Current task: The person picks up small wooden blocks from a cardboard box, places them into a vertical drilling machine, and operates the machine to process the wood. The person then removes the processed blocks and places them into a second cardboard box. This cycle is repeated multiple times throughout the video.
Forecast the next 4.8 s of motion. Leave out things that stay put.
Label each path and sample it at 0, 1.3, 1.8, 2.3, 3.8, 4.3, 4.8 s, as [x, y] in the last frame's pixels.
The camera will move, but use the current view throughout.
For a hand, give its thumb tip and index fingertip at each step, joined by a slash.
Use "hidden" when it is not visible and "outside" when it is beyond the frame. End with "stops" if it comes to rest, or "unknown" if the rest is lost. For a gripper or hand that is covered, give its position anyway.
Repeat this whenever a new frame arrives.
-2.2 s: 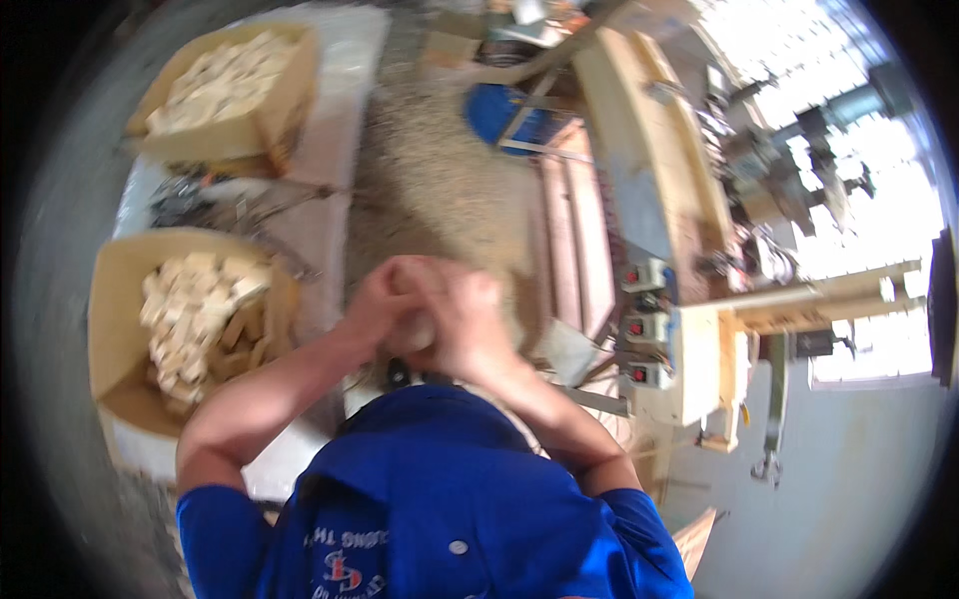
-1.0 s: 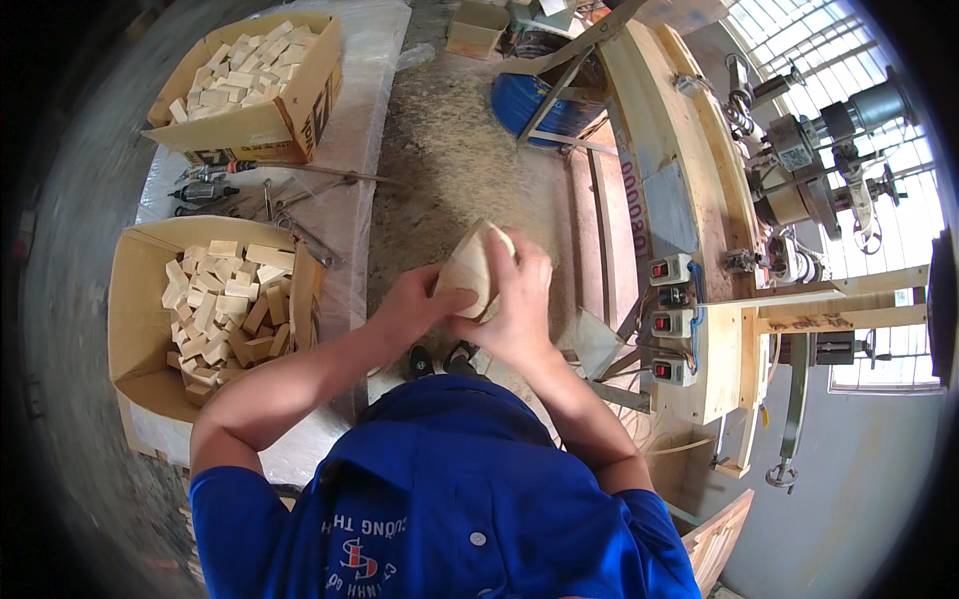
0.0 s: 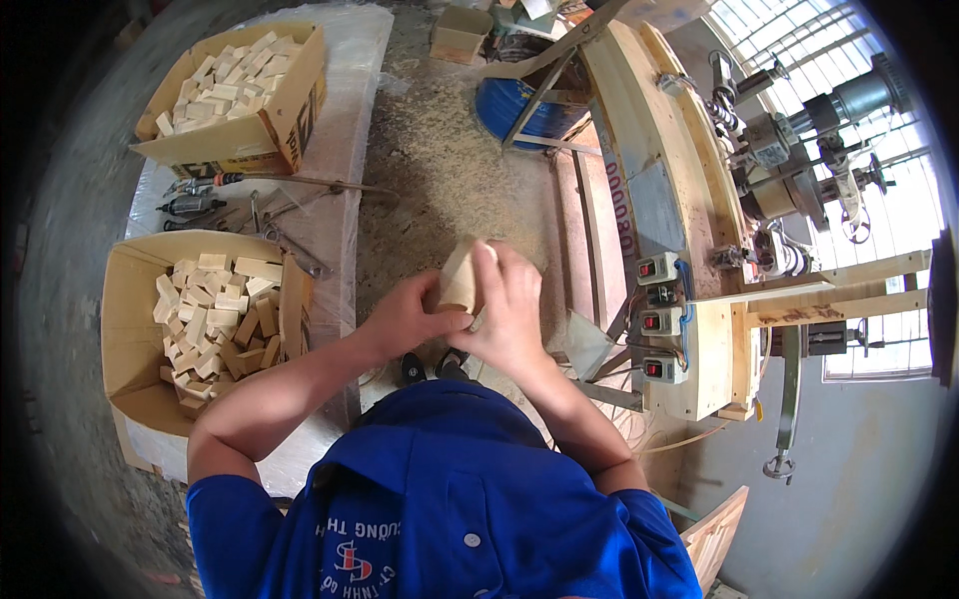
stack of small wooden blocks: [465, 280] hidden [930, 274] [926, 276] hidden hidden hidden
left hand: [462, 317]/[456, 292] [397, 271]/[388, 224] [318, 195]/[302, 174] [316, 198]/[303, 179] [221, 213]/[225, 212] [262, 306]/[263, 308] [274, 302]/[273, 300]

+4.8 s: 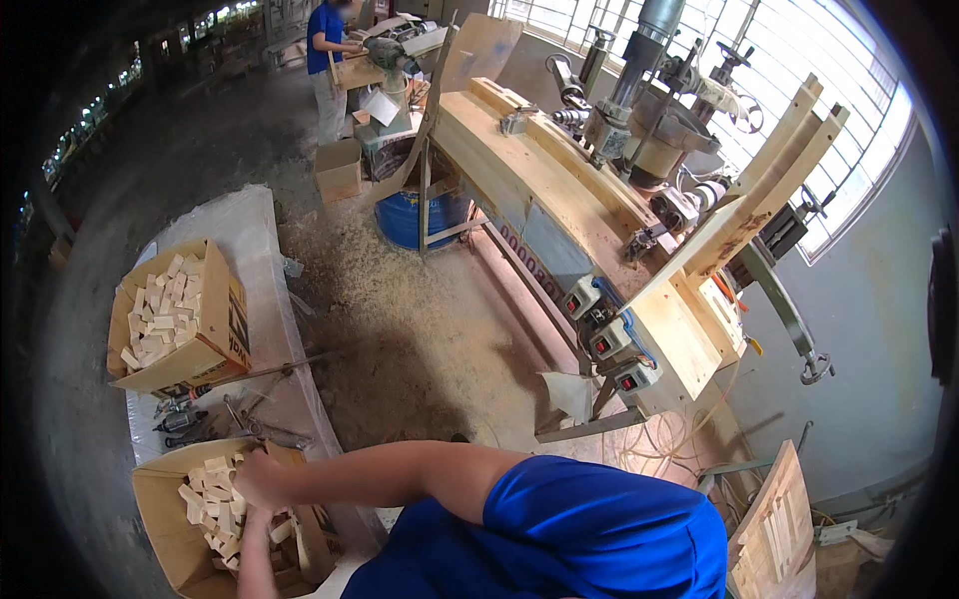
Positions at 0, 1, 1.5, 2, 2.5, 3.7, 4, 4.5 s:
left hand: [273, 478]/[272, 476] [278, 475]/[272, 467] [282, 478]/[273, 467] [245, 490]/[235, 467] [237, 479]/[228, 454] [244, 476]/[245, 465] stops
right hand: [255, 477]/[254, 472] [259, 487]/[256, 481] [249, 480]/[246, 475] [243, 495]/[230, 469] [243, 476]/[219, 447] [250, 482]/[214, 450] [259, 489]/[210, 457] [251, 482]/[219, 448]

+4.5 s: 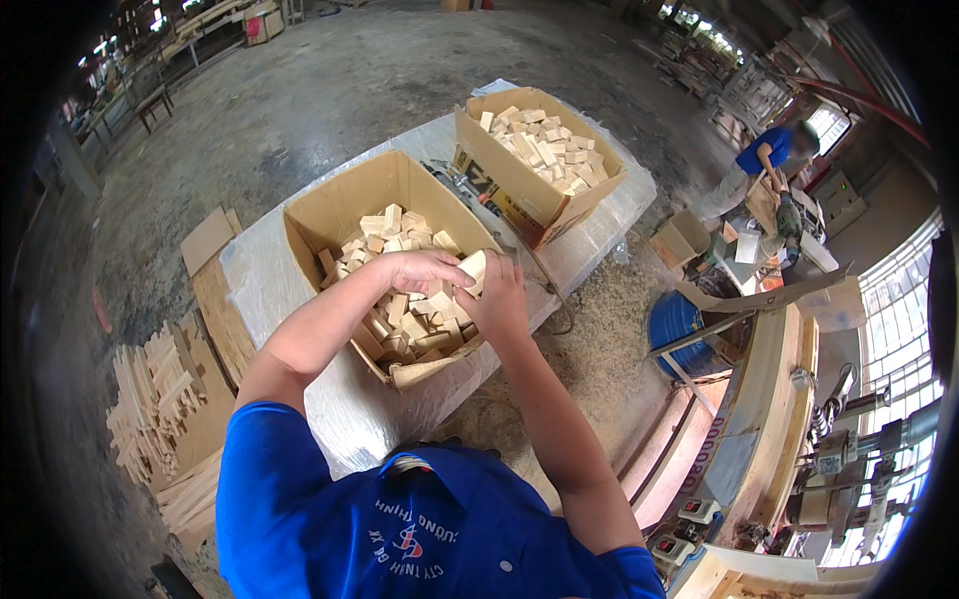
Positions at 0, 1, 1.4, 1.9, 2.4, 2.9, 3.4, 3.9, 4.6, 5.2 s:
stack of small wooden blocks: [472, 273] [461, 276] [465, 278] [473, 273] [472, 273] [473, 271] [460, 275] [461, 280] [456, 254] [459, 278]
left hand: [470, 283]/[471, 283] [461, 268]/[462, 261] [469, 278]/[473, 271] [444, 297]/[459, 280] [439, 303]/[456, 287] [449, 275]/[452, 265] [458, 273]/[463, 267] [470, 277]/[477, 269] [459, 253]/[474, 238] [466, 273]/[473, 262]

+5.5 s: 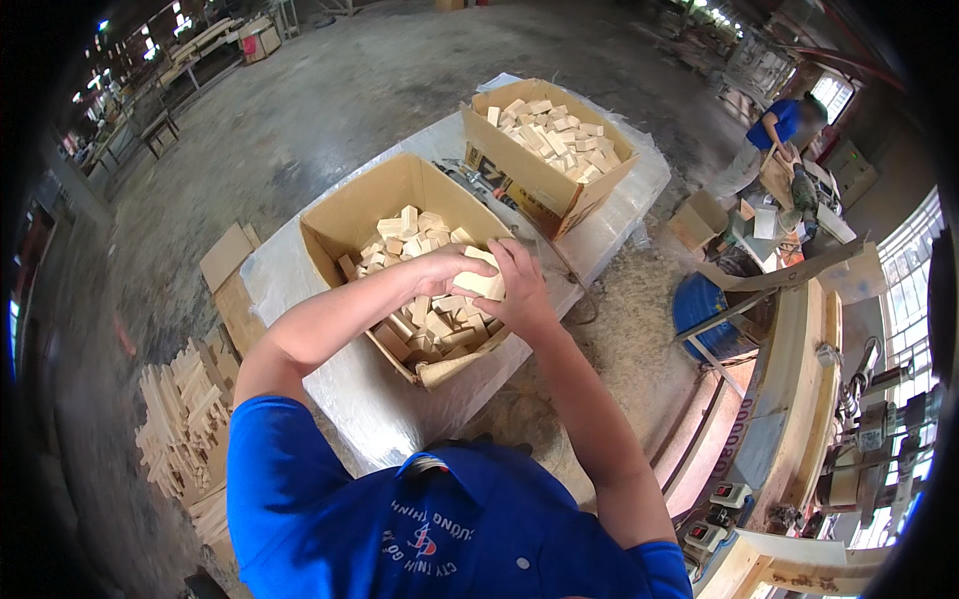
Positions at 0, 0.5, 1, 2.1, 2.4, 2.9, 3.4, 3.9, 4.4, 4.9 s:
stack of small wooden blocks: [479, 276] [487, 268] [384, 271] [379, 262] [383, 262] [391, 264] [405, 269] [415, 269] [426, 271] [430, 284]
single small wooden block: hidden hidden hidden [481, 267] [476, 267] [462, 252] [457, 265] [451, 267] hidden hidden
left hand: [493, 271]/[497, 260] [479, 234]/[507, 256] [354, 253]/[383, 245] [344, 249]/[386, 236] [347, 247]/[394, 235] [358, 244]/[397, 241] [378, 245]/[414, 243] [388, 244]/[424, 243] [399, 244]/[434, 246] [412, 257]/[438, 262]
right hand: [479, 298]/[491, 243] [472, 291]/[495, 238] [443, 328]/[429, 311] [483, 245]/[455, 249] [482, 253]/[468, 251] [467, 265]/[468, 233] [457, 266]/[458, 245] [451, 267]/[458, 259] [450, 271]/[447, 262] [458, 285]/[443, 243]

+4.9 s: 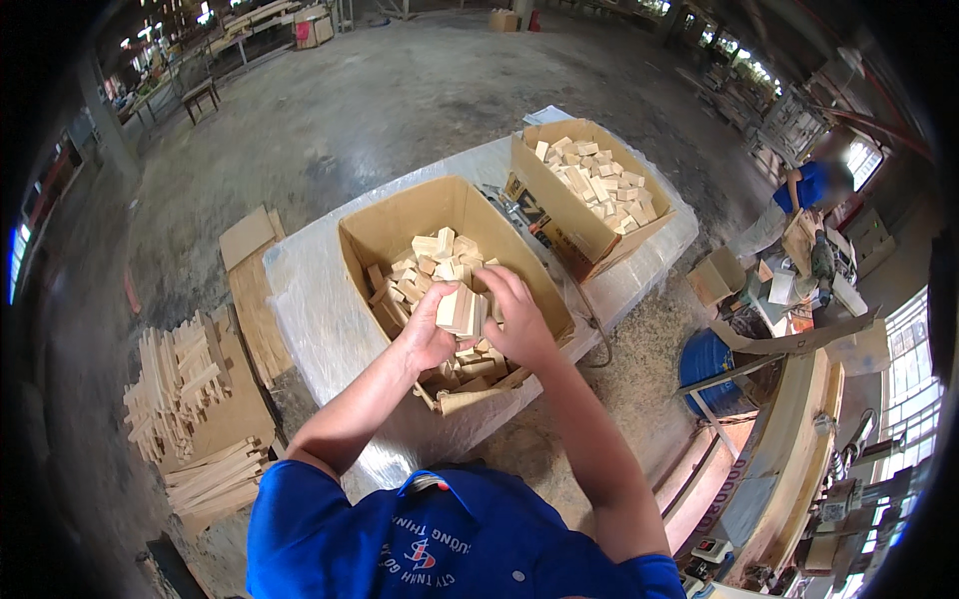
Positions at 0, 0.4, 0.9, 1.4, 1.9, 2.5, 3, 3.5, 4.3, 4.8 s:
stack of small wooden blocks: [462, 311] [491, 347] [500, 342] [486, 312] [488, 321] [476, 329] [496, 338] [590, 408] [625, 478] [622, 472]
left hand: [449, 282]/[472, 291] [495, 292]/[528, 338] [496, 271]/[537, 322] [488, 262]/[515, 283] [493, 295]/[507, 298] [487, 295]/[492, 306] [483, 280]/[521, 310] [602, 366]/[616, 384] [614, 487]/[613, 483] [613, 489]/[620, 463]
right hand: [489, 317]/[482, 274] [512, 375]/[477, 333] [512, 374]/[491, 313] [477, 343]/[503, 272] [477, 341]/[509, 273] [477, 355]/[483, 287] [491, 372]/[512, 301] [572, 439]/[624, 380] [601, 495]/[654, 464] [600, 485]/[649, 459]

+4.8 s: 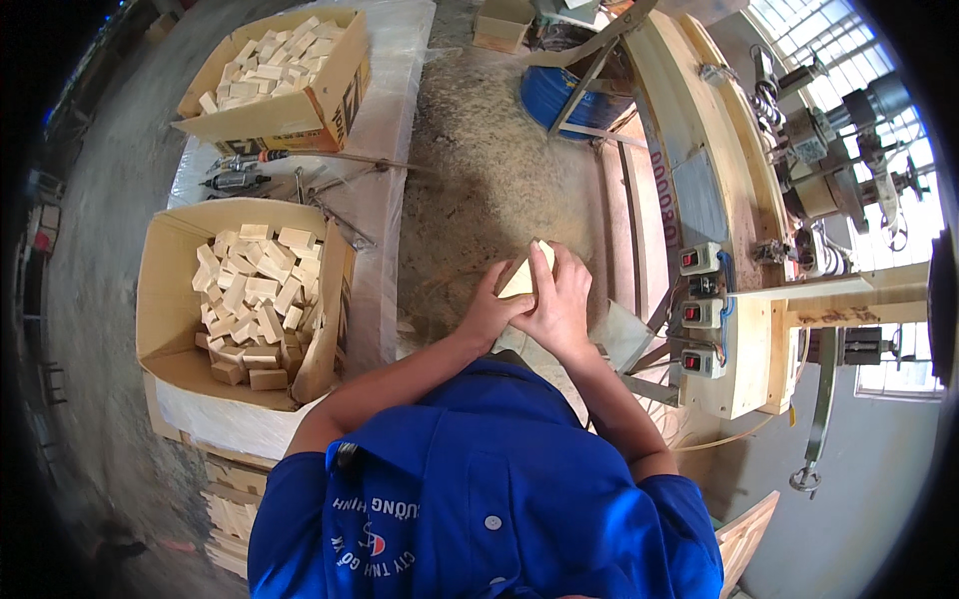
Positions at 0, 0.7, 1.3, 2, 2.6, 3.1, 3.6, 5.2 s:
stack of small wooden blocks: [527, 274] [513, 305] [505, 291] [790, 165] hidden hidden hidden hidden
left hand: [536, 296]/[522, 263] [513, 278]/[545, 289] [523, 295]/[517, 267] [512, 183]/[499, 135] unknown
right hand: [520, 304]/[537, 244] [507, 340]/[534, 264] [510, 325]/[508, 256] [779, 202]/[803, 139] unknown

